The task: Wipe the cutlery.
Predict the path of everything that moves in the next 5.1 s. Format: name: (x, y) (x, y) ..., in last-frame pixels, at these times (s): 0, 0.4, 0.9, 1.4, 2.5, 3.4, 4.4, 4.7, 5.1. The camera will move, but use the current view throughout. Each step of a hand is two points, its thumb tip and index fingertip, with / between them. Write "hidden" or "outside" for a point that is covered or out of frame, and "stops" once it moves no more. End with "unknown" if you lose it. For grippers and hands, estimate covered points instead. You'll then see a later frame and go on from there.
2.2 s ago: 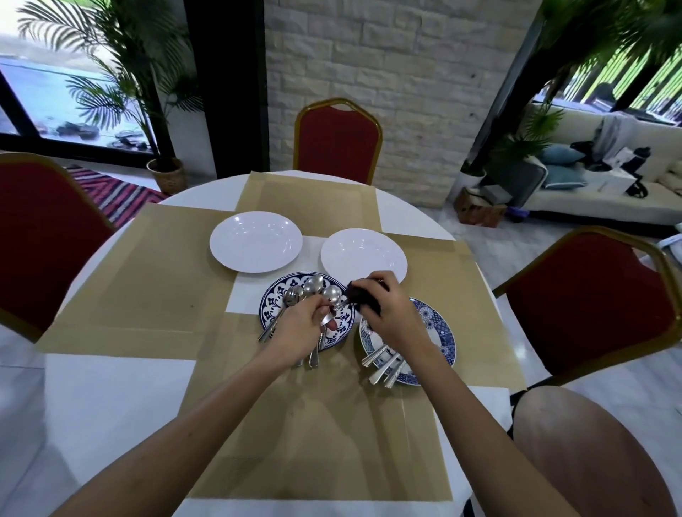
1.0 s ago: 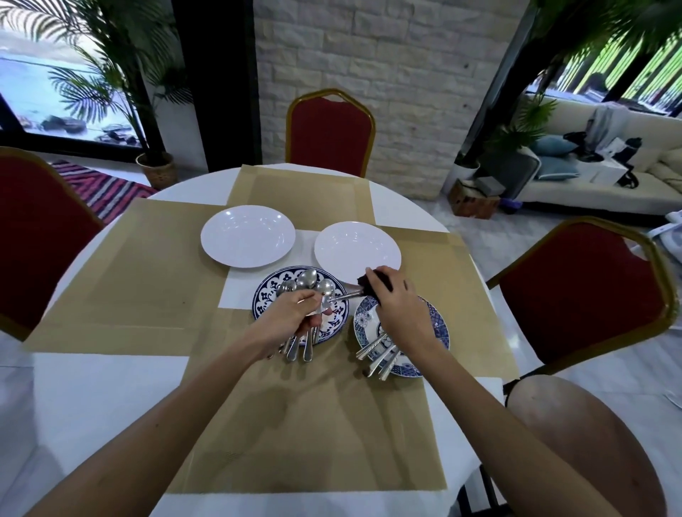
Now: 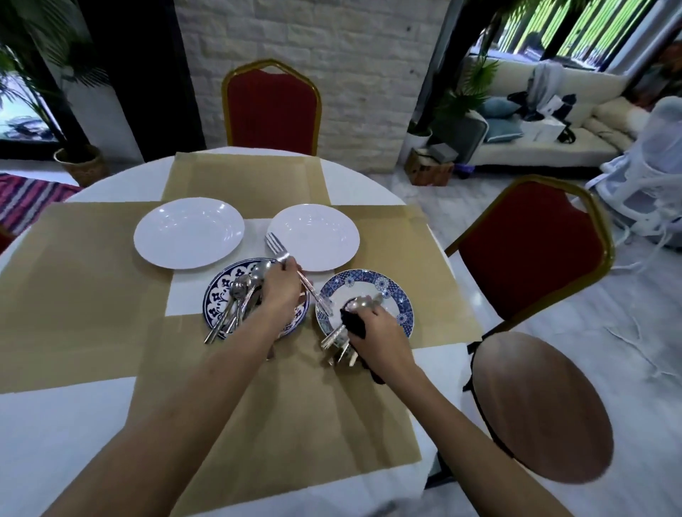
black cloth: (355, 326) (408, 346) (390, 346) (358, 311) (306, 304) (301, 250) (352, 229) (331, 237) (319, 248)
silver fork: (300, 275) (339, 320) (347, 321) hidden hidden hidden hidden hidden hidden
silver fork: hidden hidden hidden hidden (235, 320) (271, 277) (285, 276) (287, 273) (286, 282)
left hand: (291, 257)/(298, 260) (349, 309)/(342, 306) (357, 309)/(347, 310) (285, 301)/(287, 300) (241, 309)/(233, 312) (266, 275)/(277, 275) (270, 272)/(288, 288) (274, 275)/(283, 286) (275, 278)/(283, 293)
right hand: (348, 330)/(350, 310) (402, 326)/(417, 322) (384, 324)/(390, 323) (361, 282)/(339, 289) (304, 279)/(302, 284) (301, 265)/(294, 235) (349, 225)/(344, 212) (332, 237)/(324, 217) (344, 275)/(310, 240)

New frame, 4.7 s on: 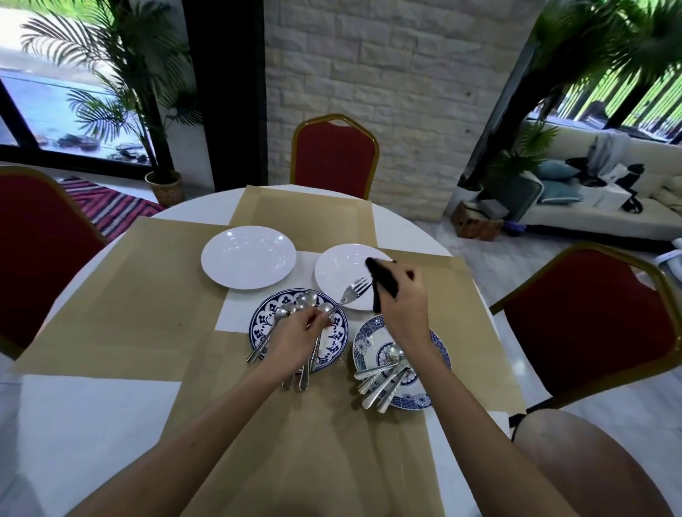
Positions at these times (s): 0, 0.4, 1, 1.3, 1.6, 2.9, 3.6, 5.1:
black cloth: (380, 280) (367, 288) (389, 351) (376, 354) (361, 355) (414, 289) (424, 288) (418, 396)
silver fork: (335, 308) (333, 316) (327, 335) (324, 301) (329, 292) (372, 317) (361, 316) (386, 342)
left hand: (323, 308)/(329, 320) (324, 311)/(329, 326) (326, 327)/(322, 331) (320, 292)/(277, 266) (337, 314)/(338, 317) (342, 324)/(344, 339) (351, 329)/(349, 339) (385, 338)/(386, 342)
right hand: (381, 280)/(376, 261) (387, 319)/(360, 280) (360, 358)/(360, 357) (348, 341)/(351, 345) (337, 337)/(340, 339) (407, 274)/(413, 268) (410, 290)/(429, 266) (392, 380)/(409, 391)

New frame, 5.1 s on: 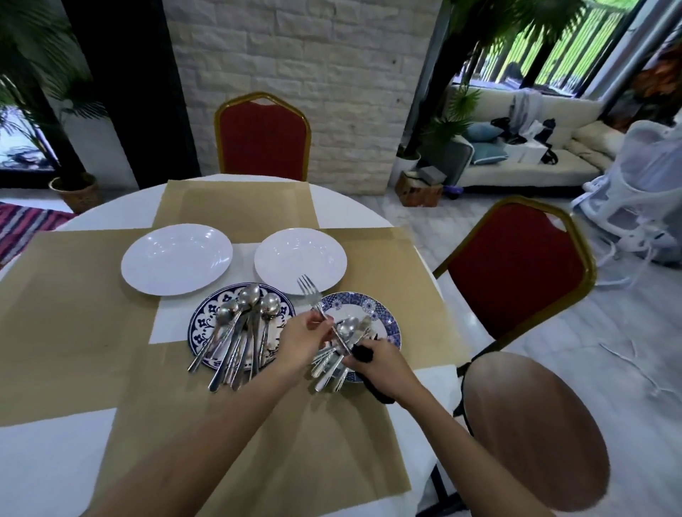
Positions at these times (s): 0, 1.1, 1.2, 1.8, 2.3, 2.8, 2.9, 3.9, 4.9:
black cloth: (367, 369) (379, 359) (368, 352) (304, 321) (298, 334) (299, 342) (299, 341) (287, 273) (282, 291)
silver fork: (330, 323) (332, 350) (332, 350) hidden hidden hidden hidden hidden hidden
silver table knife: hidden hidden hidden (250, 336) (242, 337) (238, 340) (235, 340) (252, 323) (256, 321)
left hand: (329, 319)/(330, 322) (321, 333)/(323, 333) (299, 332)/(301, 330) (259, 349)/(244, 341) (240, 356)/(239, 351) (230, 355)/(225, 354) (232, 351)/(226, 349) (247, 334)/(250, 343) (244, 330)/(253, 345)
right hand: (340, 358)/(357, 366) (374, 357)/(387, 336) (363, 350)/(375, 334) (293, 320)/(312, 302) (288, 333)/(300, 314) (290, 342)/(302, 320) (290, 340)/(300, 316) (311, 279)/(287, 261) (301, 301)/(281, 280)

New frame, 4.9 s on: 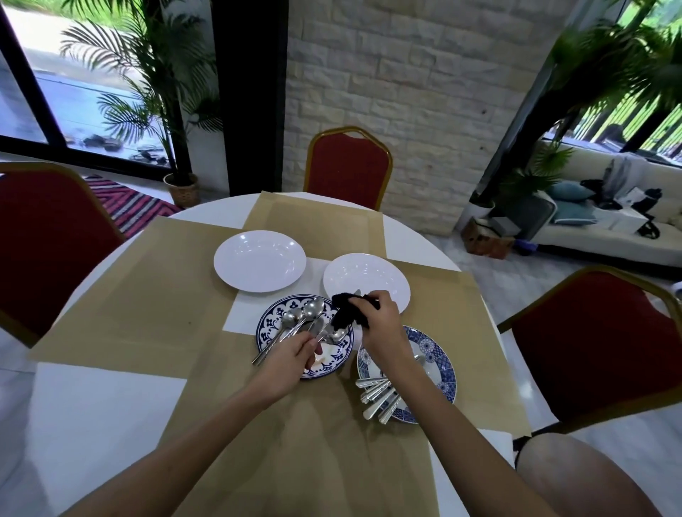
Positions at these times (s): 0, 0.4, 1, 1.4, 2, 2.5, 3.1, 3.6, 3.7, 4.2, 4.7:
black cloth: (351, 310) (388, 297) (369, 376) (350, 377) (378, 314) (381, 315) (401, 333) (404, 323) (402, 312) (413, 333) (445, 391)
silver table knife: (325, 333) (331, 342) (331, 347) (327, 337) (327, 342) (342, 358) (346, 355) (354, 348) (353, 347) (349, 358) (387, 356)
left hand: (313, 338)/(318, 355) (311, 342)/(313, 357) (293, 306)/(289, 303) (326, 334)/(326, 341) (333, 341)/(332, 344) (351, 357)/(348, 363) (354, 359)/(351, 361) (344, 352)/(344, 351) (346, 351)/(345, 362) (345, 360)/(346, 379) (378, 354)/(369, 355)
right hand: (367, 324)/(352, 300) (383, 305)/(383, 294) (354, 369)/(363, 369) (336, 370)/(350, 374) (371, 327)/(376, 308) (376, 322)/(380, 306) (387, 317)/(391, 319) (393, 312)/(406, 309) (390, 311)/(401, 299) (393, 330)/(405, 319) (431, 376)/(437, 370)

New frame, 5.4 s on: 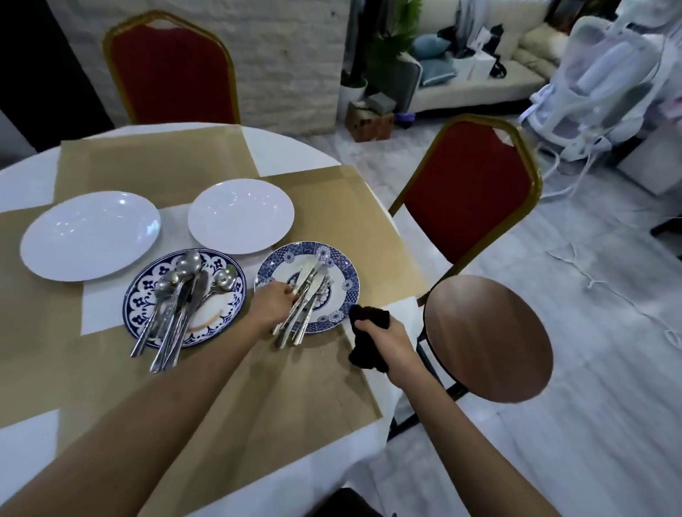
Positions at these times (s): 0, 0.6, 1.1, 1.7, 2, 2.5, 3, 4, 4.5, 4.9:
black cloth: (368, 338) (355, 322) (277, 303) (227, 306) (225, 309) (233, 301) (216, 254) (260, 221) (234, 248) (243, 247)
silver spoon: hidden hidden (173, 289) (173, 289) (174, 288) (151, 310) (201, 271) (216, 274) (222, 280) (232, 284)
left hand: (290, 290)/(291, 297) (289, 296)/(282, 298) (190, 313)/(189, 315) (155, 322)/(159, 318) (148, 328)/(156, 325) (148, 309)/(157, 320) (193, 288)/(202, 292) (189, 273)/(210, 297) (208, 286)/(215, 297) (217, 287)/(224, 300)
right hand: (357, 321)/(361, 315) (345, 306)/(351, 299) (260, 288)/(270, 281) (206, 298)/(214, 288) (207, 300)/(217, 289) (220, 293)/(224, 281) (232, 264)/(212, 246) (258, 206)/(240, 206) (232, 253)/(219, 238) (247, 254)/(232, 237)

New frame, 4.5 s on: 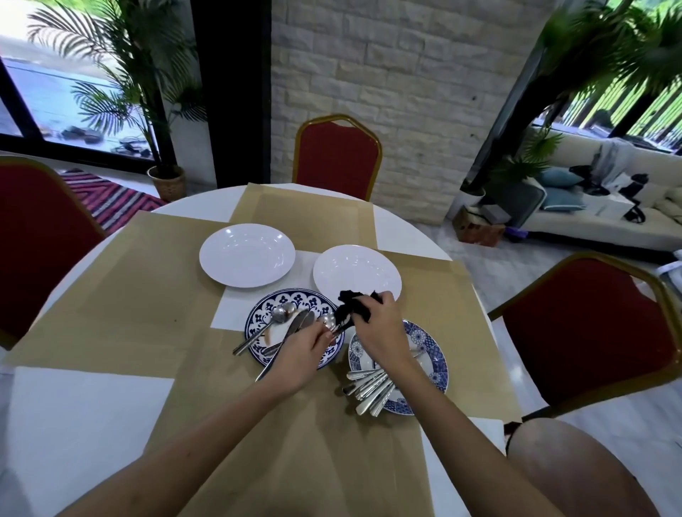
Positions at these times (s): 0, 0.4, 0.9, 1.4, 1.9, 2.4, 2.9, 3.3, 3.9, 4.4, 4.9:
black cloth: (355, 306) (362, 308) (390, 322) (368, 354) (363, 356) (363, 326) (391, 311) (395, 320) (365, 310) (359, 318) (377, 312)
silver spoon: (339, 329) (346, 336) (340, 327) (317, 305) (303, 316) (344, 343) (358, 341) (357, 337) (352, 329) (352, 335) (353, 340)
left hand: (328, 330)/(329, 341) (335, 334)/(335, 348) (325, 327)/(326, 340) (307, 297)/(288, 298) (309, 324)/(313, 332) (339, 353)/(339, 356) (345, 355)/(347, 356) (345, 355)/(341, 353) (332, 332)/(340, 346) (331, 337)/(338, 351) (330, 341)/(334, 358)
right hand: (353, 309)/(346, 293) (364, 315)/(356, 296) (372, 306)/(376, 312) (347, 339)/(349, 340) (350, 345)/(354, 334) (353, 324)/(359, 315) (381, 311)/(389, 300) (377, 314)/(390, 307) (360, 316)/(364, 306) (355, 322)/(358, 315) (369, 315)/(376, 306)

